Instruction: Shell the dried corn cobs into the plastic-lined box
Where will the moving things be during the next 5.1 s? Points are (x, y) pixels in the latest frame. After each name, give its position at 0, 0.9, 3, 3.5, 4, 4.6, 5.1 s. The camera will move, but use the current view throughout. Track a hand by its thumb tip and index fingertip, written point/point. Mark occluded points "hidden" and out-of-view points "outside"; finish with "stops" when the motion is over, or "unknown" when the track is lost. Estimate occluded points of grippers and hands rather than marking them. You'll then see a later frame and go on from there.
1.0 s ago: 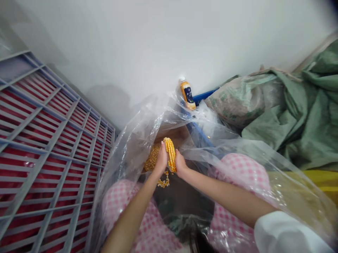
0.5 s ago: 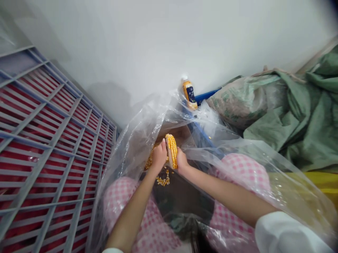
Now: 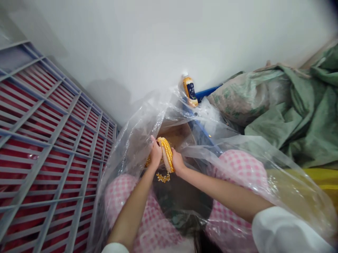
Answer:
partly shelled corn cob: (166, 155) (167, 152) (163, 152) (165, 152) (169, 147) (172, 151) (171, 151)
right hand: (172, 148)/(167, 154) (173, 146)/(168, 151) (168, 144)/(165, 153) (169, 143)/(169, 152) (171, 141)/(164, 146) (170, 147)/(166, 156) (169, 148)/(166, 156)

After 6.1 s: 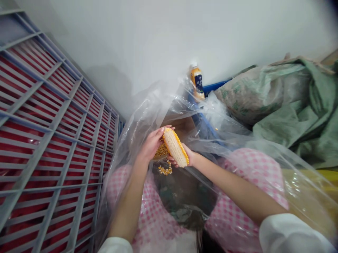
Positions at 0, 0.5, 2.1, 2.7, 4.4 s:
partly shelled corn cob: (176, 147) (176, 144) (169, 142) (171, 143) (170, 141)
right hand: (171, 143)/(170, 154) (171, 141)/(170, 150) (174, 134)/(169, 139) (178, 137)/(171, 143) (175, 133)/(169, 140)

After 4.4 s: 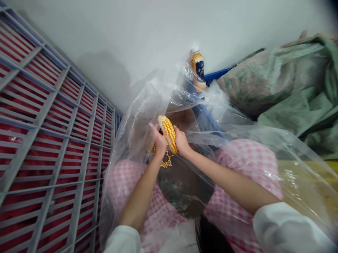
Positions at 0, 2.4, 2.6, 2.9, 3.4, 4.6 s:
partly shelled corn cob: (168, 134) (163, 137) (164, 137) (167, 135) (171, 131) (175, 130)
left hand: (150, 125)/(163, 125) (144, 126)/(151, 122) (145, 126)/(155, 121) (148, 120)/(158, 125) (164, 128)/(172, 129) (166, 130)/(174, 135)

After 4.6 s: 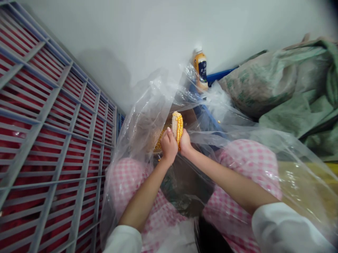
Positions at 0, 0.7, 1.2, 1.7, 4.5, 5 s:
partly shelled corn cob: (177, 129) (178, 127) (175, 130) (171, 135) (167, 130) (170, 133)
left hand: (169, 129)/(176, 134) (159, 119)/(170, 128) (157, 118)/(168, 128) (164, 119)/(165, 120) unknown
right hand: (181, 128)/(174, 131) (176, 126)/(164, 129) (174, 129)/(162, 135) (171, 127)/(165, 132) (176, 125)/(169, 134) (177, 125)/(170, 135)

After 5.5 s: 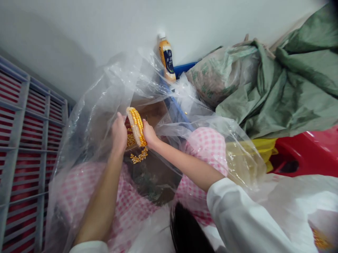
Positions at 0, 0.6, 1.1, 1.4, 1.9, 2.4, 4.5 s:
left hand: (119, 115)/(130, 118) (130, 116)/(129, 113) unknown

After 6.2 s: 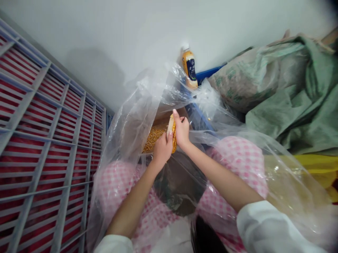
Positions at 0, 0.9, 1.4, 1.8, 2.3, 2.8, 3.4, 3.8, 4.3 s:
partly shelled corn cob: (172, 133) (171, 134) (172, 136) (169, 139) (172, 135) (172, 138) (170, 137) (172, 134) (174, 137)
left hand: (170, 133)/(173, 138) (156, 124)/(159, 135) (165, 131)/(170, 132) (156, 126)/(168, 139) (162, 127)/(169, 133) (161, 129)/(168, 136) (153, 124)/(160, 133) (168, 134)/(170, 139) (168, 134)/(172, 142)

